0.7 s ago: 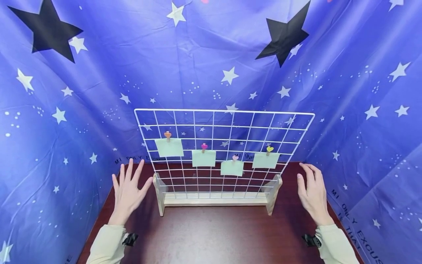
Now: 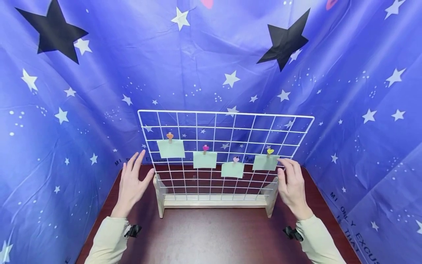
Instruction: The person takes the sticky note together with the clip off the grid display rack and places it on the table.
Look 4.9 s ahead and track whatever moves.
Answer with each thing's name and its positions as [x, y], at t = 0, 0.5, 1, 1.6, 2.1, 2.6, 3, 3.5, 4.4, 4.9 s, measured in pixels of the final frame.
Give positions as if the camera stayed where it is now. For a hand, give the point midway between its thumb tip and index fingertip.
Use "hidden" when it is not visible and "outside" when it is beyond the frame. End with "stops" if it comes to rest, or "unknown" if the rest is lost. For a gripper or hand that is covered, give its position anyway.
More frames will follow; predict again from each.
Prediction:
left hand: [151, 161] [151, 154] [150, 153] [154, 152] [160, 149] [161, 150] [162, 150] [161, 147] stops
right hand: [283, 165] [258, 157] [234, 153] [221, 142] [201, 139] [184, 139] [176, 138] [172, 135] stops

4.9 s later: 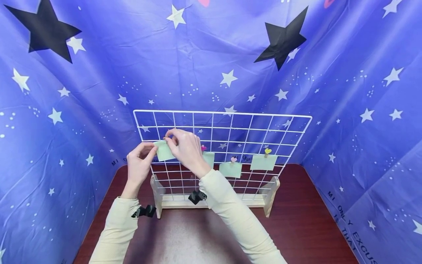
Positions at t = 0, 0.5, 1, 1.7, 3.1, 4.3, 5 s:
pale green sticky note: [164, 150] [165, 151] [167, 155] [166, 162] [164, 179] [166, 190] [168, 195]
orange heart clip: [166, 139] [166, 139] [169, 142] [176, 149] [195, 171] [214, 196] [228, 206]
left hand: [158, 147] [158, 148] [159, 151] [155, 158] [154, 176] [156, 185] [159, 190]
right hand: [167, 137] [168, 136] [171, 141] [178, 149] [197, 169] [217, 195] [230, 205]

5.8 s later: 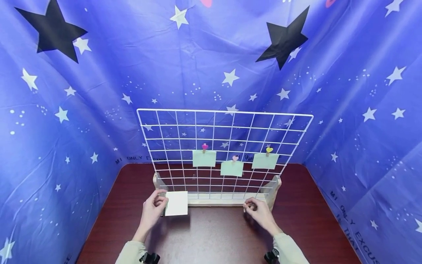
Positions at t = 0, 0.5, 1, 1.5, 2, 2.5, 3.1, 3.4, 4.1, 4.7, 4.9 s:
pale green sticky note: [176, 203] [176, 207] [176, 211] [177, 217] [177, 220] [176, 219] [176, 218] [178, 218] [175, 219] stops
orange heart clip: [245, 208] [253, 209] [257, 211] [256, 213] [256, 214] [255, 214] [256, 215] stops
left hand: [169, 197] [170, 202] [169, 205] [171, 210] [171, 214] [169, 214] [171, 215] [172, 217] [170, 220] [170, 218] [171, 215]
right hand: [248, 207] [257, 208] [261, 209] [260, 211] [259, 211] [259, 211] [259, 212] [259, 213] [261, 209] [257, 204] [255, 200]

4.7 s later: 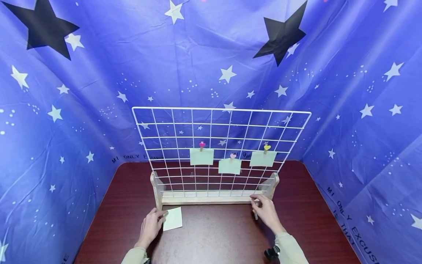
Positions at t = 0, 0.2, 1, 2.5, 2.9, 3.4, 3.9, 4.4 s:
left hand: [168, 217] [169, 214] [177, 205] [188, 177] [187, 171] [188, 164] [190, 159] [193, 158]
right hand: [255, 201] [253, 198] [241, 184] [226, 163] [221, 158] [215, 153] [209, 148] [206, 146]

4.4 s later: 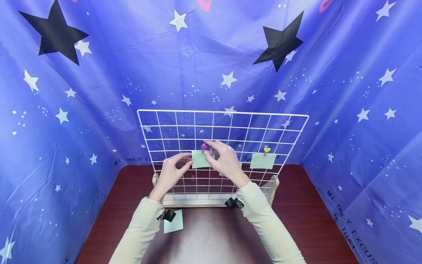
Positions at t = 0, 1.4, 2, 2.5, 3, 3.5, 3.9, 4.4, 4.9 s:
pale green sticky note: [201, 159] [201, 159] [202, 161] [203, 162] [200, 163] [200, 164] [198, 165] [198, 168] [198, 170]
magenta heart clip: [204, 148] [204, 150] [204, 151] [205, 150] [209, 151] [214, 152] [217, 153] [220, 161] [225, 167]
right hand: [207, 147] [207, 150] [208, 148] [209, 148] [214, 149] [220, 151] [222, 154] [225, 161] [229, 167]

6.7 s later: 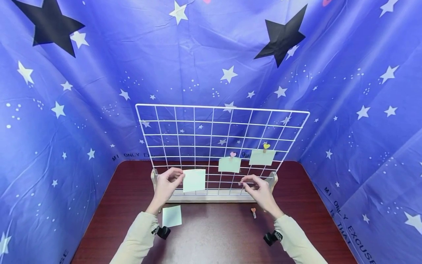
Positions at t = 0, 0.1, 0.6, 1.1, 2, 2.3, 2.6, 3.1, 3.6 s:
pale green sticky note: [194, 180] [194, 181] [196, 184] [198, 189] [198, 200] [197, 202] [196, 204] [196, 208] [195, 211]
magenta heart clip: [241, 183] [242, 184] [249, 188] [255, 192] [258, 202] [258, 206] [260, 210] [261, 212] [261, 214]
left hand: [186, 175] [186, 176] [188, 179] [190, 183] [190, 194] [190, 197] [189, 200] [188, 203] [189, 207]
right hand: [246, 183] [248, 184] [255, 187] [260, 191] [263, 202] [263, 205] [264, 208] [264, 211] [263, 213]

